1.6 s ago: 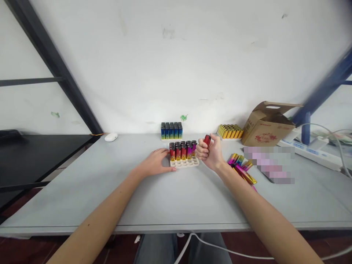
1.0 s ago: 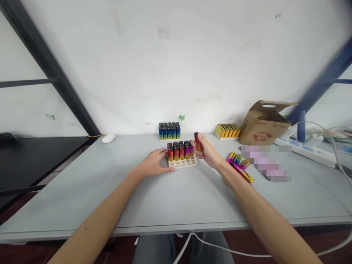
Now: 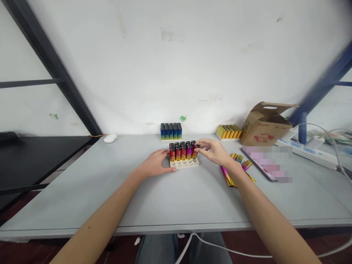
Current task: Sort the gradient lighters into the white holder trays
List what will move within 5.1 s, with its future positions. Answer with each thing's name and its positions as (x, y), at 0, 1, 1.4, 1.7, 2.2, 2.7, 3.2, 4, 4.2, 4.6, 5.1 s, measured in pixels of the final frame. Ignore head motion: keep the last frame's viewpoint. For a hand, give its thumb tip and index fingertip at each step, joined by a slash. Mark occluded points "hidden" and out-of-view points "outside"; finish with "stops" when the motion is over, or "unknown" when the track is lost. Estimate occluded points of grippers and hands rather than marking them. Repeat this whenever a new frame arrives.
magenta-gold gradient lighter: hidden hidden (224, 172) (209, 161) (213, 138) (209, 144) (205, 144) (177, 157) (174, 158) stops
right hand: (195, 150)/(194, 148) (203, 144)/(198, 141) (219, 172)/(217, 168) (210, 161)/(205, 157) (214, 129)/(214, 139) (209, 134)/(211, 145) (205, 134)/(201, 140) (178, 157)/(173, 152) (178, 156)/(172, 154) (202, 153)/(201, 144) (230, 155)/(229, 155)

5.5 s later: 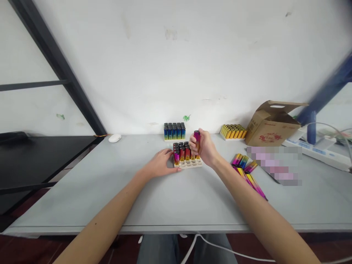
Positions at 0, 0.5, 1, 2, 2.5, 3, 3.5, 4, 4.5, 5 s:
magenta-gold gradient lighter: (197, 141) (200, 141) (197, 144) (183, 156) stops
magenta-gold gradient lighter: hidden hidden hidden hidden (238, 177) (235, 171) (230, 169) (202, 138) (202, 145) (197, 147)
right hand: (198, 126)/(197, 140) (201, 132)/(203, 143) (198, 132)/(195, 145) (188, 153)/(184, 151) (186, 155)/(181, 150) (231, 171)/(237, 173) (229, 170)/(232, 175) (206, 126)/(200, 135) (202, 135)/(203, 148) (196, 139)/(194, 146)

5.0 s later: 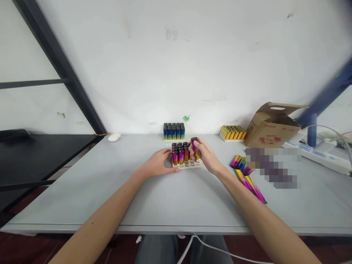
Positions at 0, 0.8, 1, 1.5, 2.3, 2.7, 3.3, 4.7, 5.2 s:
magenta-gold gradient lighter: (196, 148) (188, 156) stops
magenta-gold gradient lighter: hidden hidden (234, 161) (234, 161) (229, 151) (213, 135) (203, 145) (182, 159) (182, 160)
right hand: (195, 140)/(192, 147) (191, 155)/(186, 151) (189, 156)/(184, 150) (238, 146)/(243, 142) (227, 152)/(226, 151) (219, 123)/(212, 138) (205, 135)/(200, 146) (186, 158)/(182, 155) (244, 166)/(229, 164)

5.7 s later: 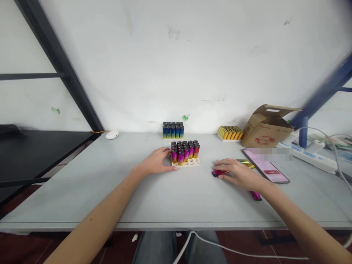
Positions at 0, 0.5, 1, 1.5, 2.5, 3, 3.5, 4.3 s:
magenta-gold gradient lighter: (221, 172) (205, 142) (213, 144) (202, 145) (193, 154) stops
blue-green gradient lighter: (245, 162) (245, 162) (245, 162) (245, 162) (245, 162) (236, 159) (219, 148) (222, 151)
right hand: (222, 175)/(214, 171) (206, 130)/(202, 142) (215, 132)/(212, 146) (202, 142)/(197, 146) (200, 150)/(194, 145) (236, 163)/(233, 160) (212, 145)/(209, 147) (220, 141)/(222, 154)

